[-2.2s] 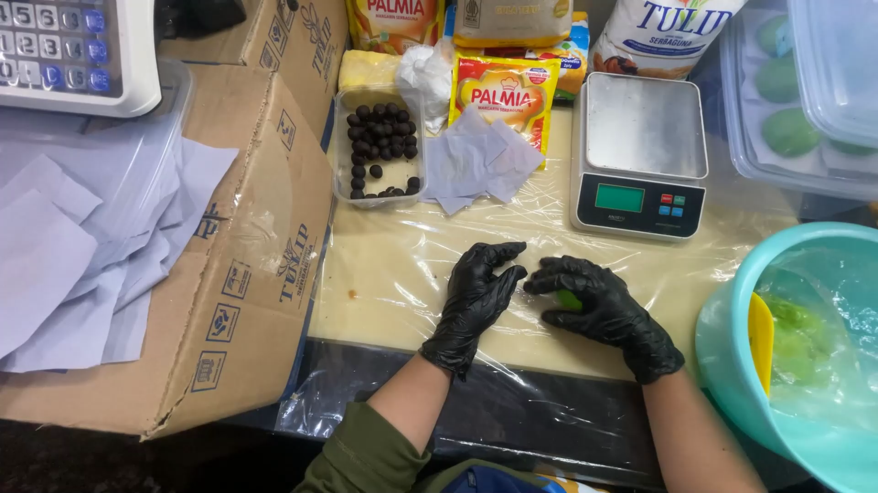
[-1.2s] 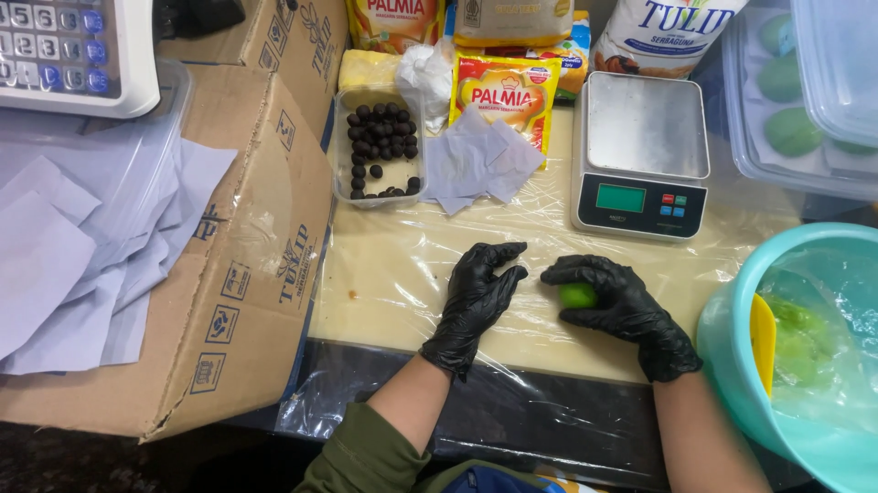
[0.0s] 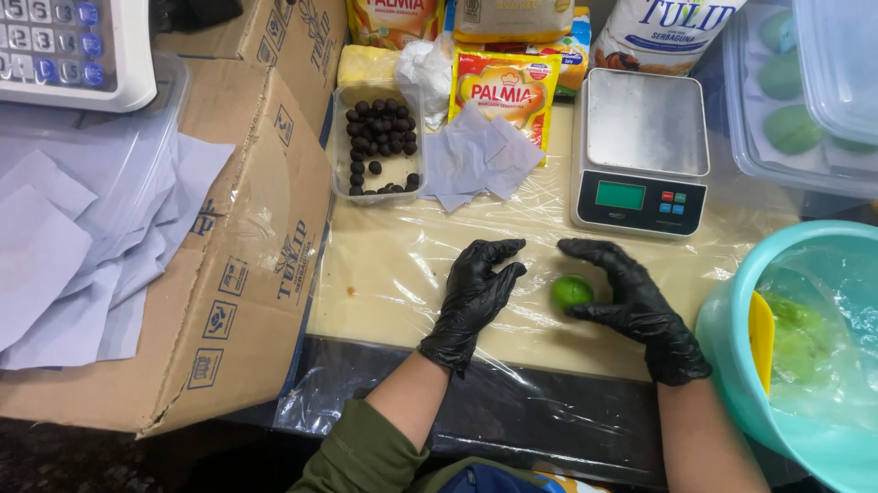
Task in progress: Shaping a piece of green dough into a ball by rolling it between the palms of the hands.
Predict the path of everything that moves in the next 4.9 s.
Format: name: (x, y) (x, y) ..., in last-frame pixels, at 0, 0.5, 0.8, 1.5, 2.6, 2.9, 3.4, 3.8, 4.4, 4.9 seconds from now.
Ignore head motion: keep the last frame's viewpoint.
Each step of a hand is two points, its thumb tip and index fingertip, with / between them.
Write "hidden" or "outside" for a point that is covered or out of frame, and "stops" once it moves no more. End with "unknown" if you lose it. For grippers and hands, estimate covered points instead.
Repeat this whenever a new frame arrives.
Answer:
right hand: (560, 316)/(563, 253) (535, 308)/(529, 294) (535, 313)/(525, 285) (567, 326)/(547, 293) (537, 303)/(537, 277) (546, 295)/(554, 249) (532, 304)/(537, 281) (527, 303)/(530, 275) (541, 293)/(545, 276) (535, 301)/(536, 290)

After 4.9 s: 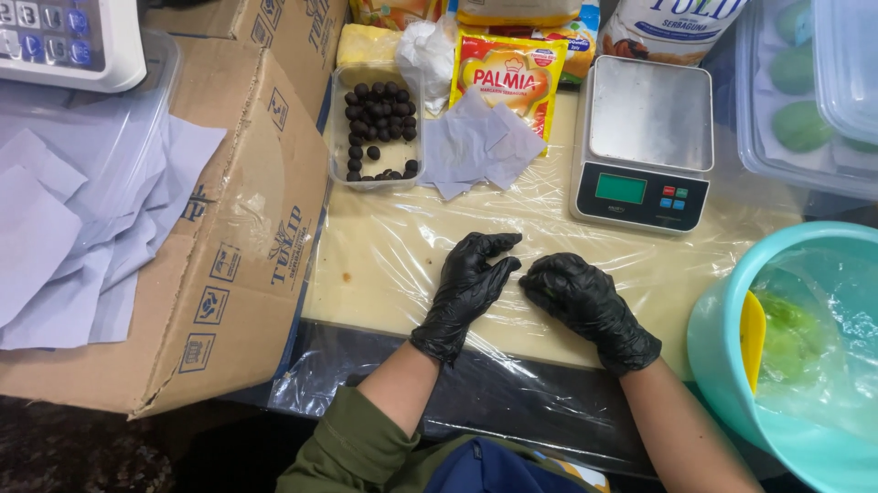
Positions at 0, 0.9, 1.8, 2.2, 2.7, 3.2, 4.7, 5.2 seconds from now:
right hand: (530, 292)/(531, 282) (530, 296)/(530, 283) (548, 274)/(535, 254) (520, 303)/(526, 252) (533, 303)/(542, 253) (526, 314)/(523, 276) (524, 293)/(530, 262) (523, 300)/(521, 284)

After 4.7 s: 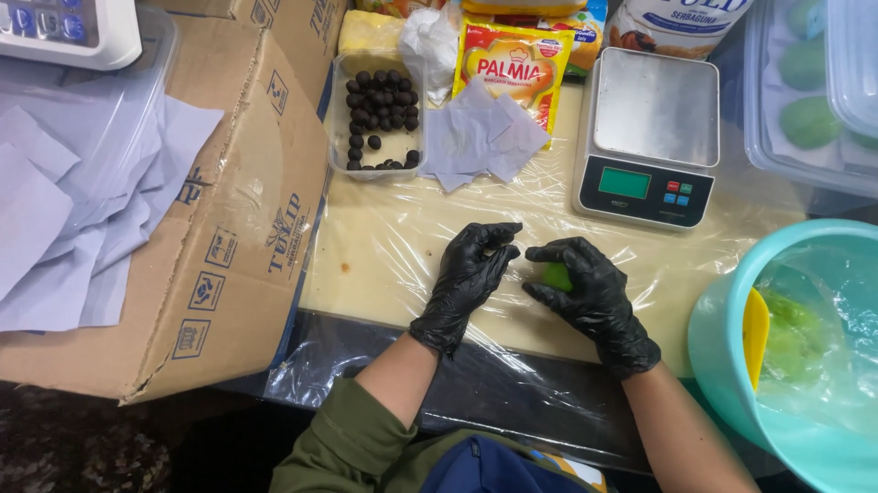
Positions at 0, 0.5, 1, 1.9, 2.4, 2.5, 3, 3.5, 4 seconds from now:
green dough ball: (557, 277) (550, 286) (556, 274) (561, 278) (544, 286) (548, 301) (552, 287) (556, 272) (541, 279)
right hand: (524, 286)/(532, 255) (523, 293)/(522, 277) (605, 240)/(575, 218) (546, 286)/(536, 266) (507, 293)/(512, 262) (523, 311)/(520, 284) (536, 299)/(538, 266) (530, 277)/(534, 249) (510, 282)/(519, 256)

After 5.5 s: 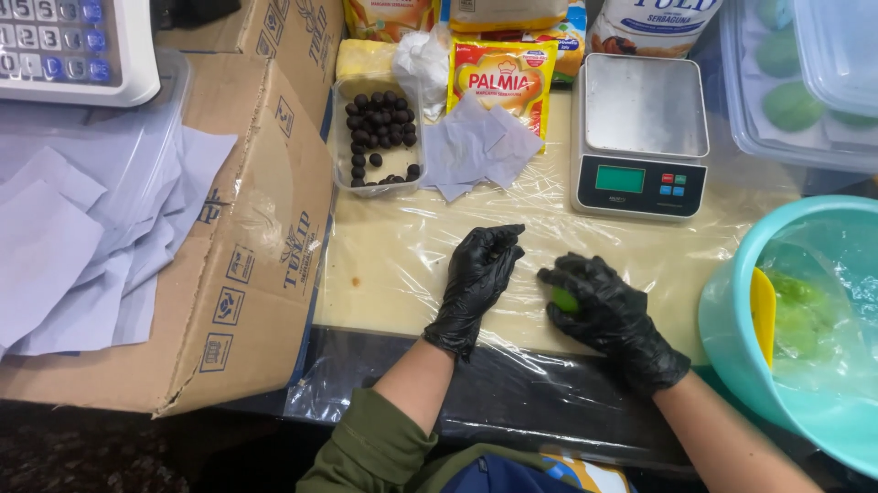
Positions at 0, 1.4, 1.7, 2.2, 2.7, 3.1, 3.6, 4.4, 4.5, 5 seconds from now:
green dough ball: (565, 300) (563, 276) (560, 299) (561, 302) (555, 295) stops
left hand: (529, 244)/(520, 230) (529, 246)/(522, 230) (528, 247)/(522, 231) (529, 248)/(524, 230) (519, 234)/(508, 213) (481, 168)/(486, 135) (464, 125)/(480, 95) (473, 118)/(465, 100) (463, 121)/(474, 96) (463, 128)/(471, 113)
right hand: (551, 310)/(547, 275) (543, 284)/(545, 251) (536, 313)/(532, 282) (540, 312)/(533, 281) (533, 304)/(528, 277) stops

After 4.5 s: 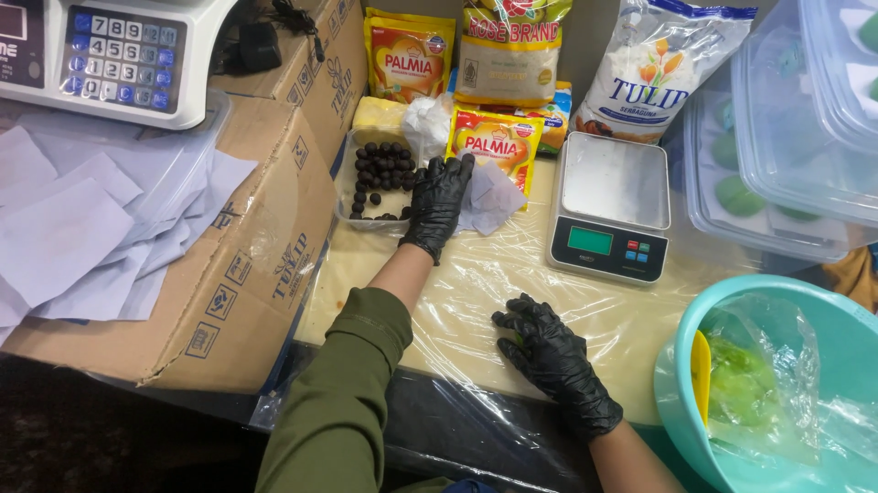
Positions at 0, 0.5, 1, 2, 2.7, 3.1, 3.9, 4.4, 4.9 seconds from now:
green dough ball: (521, 337) (522, 338) (524, 338) (535, 326) (537, 340) (540, 340) (537, 345) (539, 345) (545, 339)
small white paper square: hidden (472, 183) (472, 187) (494, 286) (491, 286) (492, 285) (492, 284) (490, 285) (486, 279)
left hand: (458, 178)/(470, 158) (459, 184)/(467, 172) (461, 187)/(460, 181) (497, 267)/(491, 264) (489, 268)/(482, 267) (490, 269)/(481, 267) stops
right hand: (503, 344)/(498, 320) (504, 344)/(498, 320) (505, 343)/(500, 321) (516, 328)/(521, 307) (520, 346)/(519, 321) (521, 346)/(519, 318) (515, 352)/(512, 327) (520, 351)/(515, 327) (527, 343)/(527, 320)

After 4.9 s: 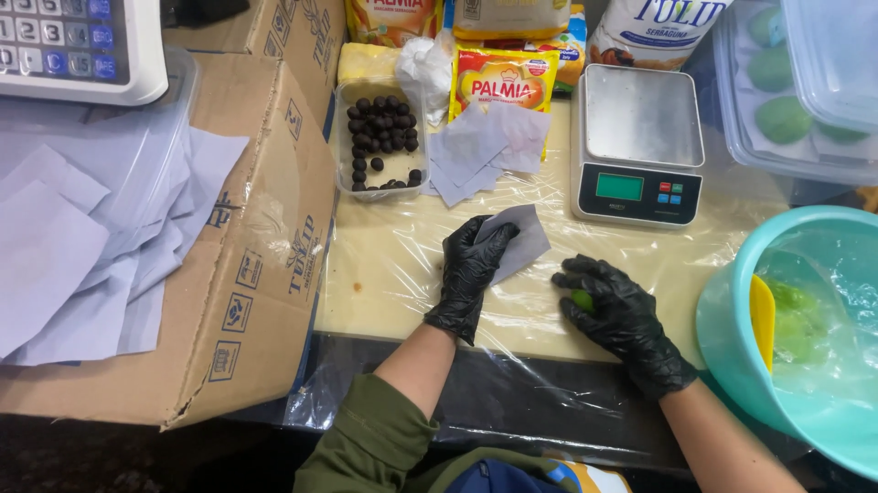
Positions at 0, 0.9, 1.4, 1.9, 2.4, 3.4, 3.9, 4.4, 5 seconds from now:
green dough ball: (583, 299) (579, 285) (569, 288) (574, 299) (581, 282) (577, 298) (585, 288) (583, 281) (568, 294)
small white paper square: (513, 241) (508, 233) (508, 230) stops
left hand: (517, 226)/(502, 221) (513, 224)/(499, 224) (513, 220)/(500, 221) (502, 216)/(493, 220) (498, 213)/(484, 218) stops
right hand: (564, 304)/(562, 281) (559, 293)/(554, 268) (542, 294)/(535, 271) (553, 306)/(544, 289) (559, 291)/(557, 268) (553, 307)/(546, 289) (562, 299)/(560, 277) (560, 288)/(557, 268) (546, 299)/(541, 287)

